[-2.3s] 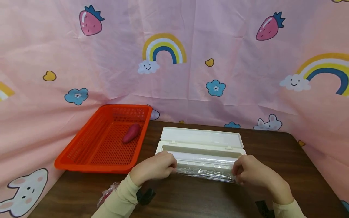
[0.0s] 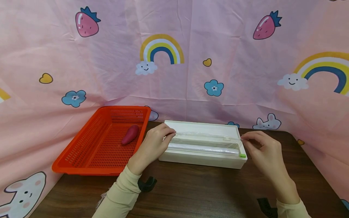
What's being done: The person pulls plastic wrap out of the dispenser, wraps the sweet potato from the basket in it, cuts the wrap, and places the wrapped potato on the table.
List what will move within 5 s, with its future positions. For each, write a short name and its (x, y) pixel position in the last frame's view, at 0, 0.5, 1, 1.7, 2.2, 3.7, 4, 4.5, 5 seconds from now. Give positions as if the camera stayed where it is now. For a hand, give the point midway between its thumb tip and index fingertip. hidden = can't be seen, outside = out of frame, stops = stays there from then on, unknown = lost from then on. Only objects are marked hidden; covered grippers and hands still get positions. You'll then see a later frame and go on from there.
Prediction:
sheet of clear plastic wrap: (207, 140) (208, 139) (208, 138) (209, 137) (209, 137) (206, 174) (208, 166) (207, 156) (206, 173)
left hand: (170, 134) (170, 133) (170, 132) (170, 130) (169, 131) (158, 175) (160, 161) (160, 150) (156, 173)
right hand: (236, 138) (237, 137) (239, 137) (241, 136) (242, 136) (242, 196) (247, 183) (250, 168) (246, 194)

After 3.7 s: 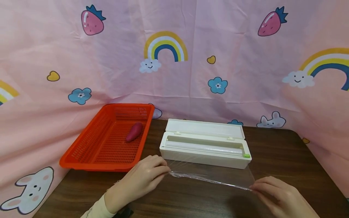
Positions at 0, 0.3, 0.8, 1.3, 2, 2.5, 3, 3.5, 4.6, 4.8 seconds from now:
sheet of clear plastic wrap: (210, 171) (212, 162) (212, 153) (210, 169) (204, 183) (204, 183) stops
left hand: (163, 171) (165, 157) (165, 147) (161, 170) (162, 196) (161, 194) (165, 186) (144, 127) (134, 126) (134, 126)
right hand: (246, 192) (252, 180) (255, 165) (250, 191) (234, 213) (230, 211) (229, 212) (230, 213) (233, 215) unknown

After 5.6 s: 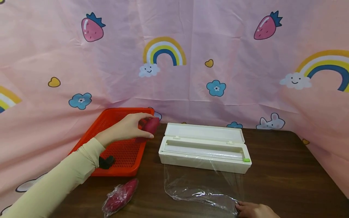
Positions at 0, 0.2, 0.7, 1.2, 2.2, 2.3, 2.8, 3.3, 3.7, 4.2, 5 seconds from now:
purple sweet potato: (149, 128) (169, 140) (209, 191) (219, 196) (219, 196) (218, 196) (216, 192) (213, 190) (207, 191) (207, 189) (211, 187)
sheet of clear plastic wrap: (203, 187) (203, 187) (207, 184) (207, 184) (205, 182) (205, 182) (204, 177) (204, 175) (204, 179) (206, 178) (209, 173)
left hand: (149, 128) (166, 142) (205, 193) (214, 198) (215, 197) (215, 197) (214, 195) (212, 193) (189, 193) (178, 193) (202, 189)
right hand: outside outside (232, 217) (232, 213) (227, 201) (225, 201) (212, 192) (213, 196) (210, 197) (209, 191) (209, 184)

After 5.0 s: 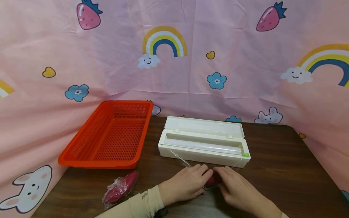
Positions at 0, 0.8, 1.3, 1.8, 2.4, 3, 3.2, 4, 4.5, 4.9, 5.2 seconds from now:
purple sweet potato: (211, 180) (208, 172) (208, 171) (208, 171) (211, 173) stops
left hand: (202, 182) (203, 171) (200, 170) (198, 171) (200, 170) (208, 159) (220, 153) (239, 158) (241, 157) (237, 155) (234, 156)
right hand: (209, 177) (205, 172) (206, 170) (207, 174) (212, 175) (231, 159) (233, 154) stops

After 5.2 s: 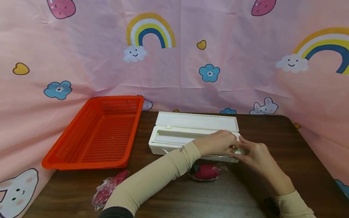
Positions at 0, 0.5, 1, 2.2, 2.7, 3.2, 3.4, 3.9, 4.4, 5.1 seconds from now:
left hand: (228, 152) (201, 148) (182, 147) (174, 168) (197, 181) (196, 178) (195, 176) stops
right hand: (228, 147) (228, 147) (229, 147) (227, 150) (227, 149) (223, 159) (220, 168) (203, 188) (206, 188) (200, 181)

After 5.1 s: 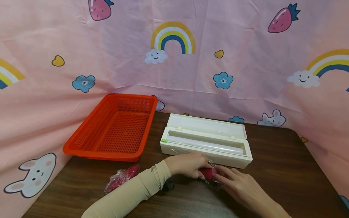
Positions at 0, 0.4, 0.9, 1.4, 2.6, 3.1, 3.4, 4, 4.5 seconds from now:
purple sweet potato: (209, 174) (208, 175) (207, 174) (204, 179) (197, 190) (196, 183) (197, 180) (194, 186) (189, 191)
sheet of clear plastic wrap: (209, 173) (208, 173) (207, 172) (199, 174) (195, 190) (194, 182) (195, 180) (192, 186) (188, 192)
left hand: (202, 174) (198, 177) (198, 176) (182, 166) (197, 182) (189, 199) (181, 190) (181, 183) (186, 193)
right hand: (210, 180) (208, 181) (202, 180) (203, 185) (197, 186) (195, 182) (198, 180) (196, 185) (187, 191)

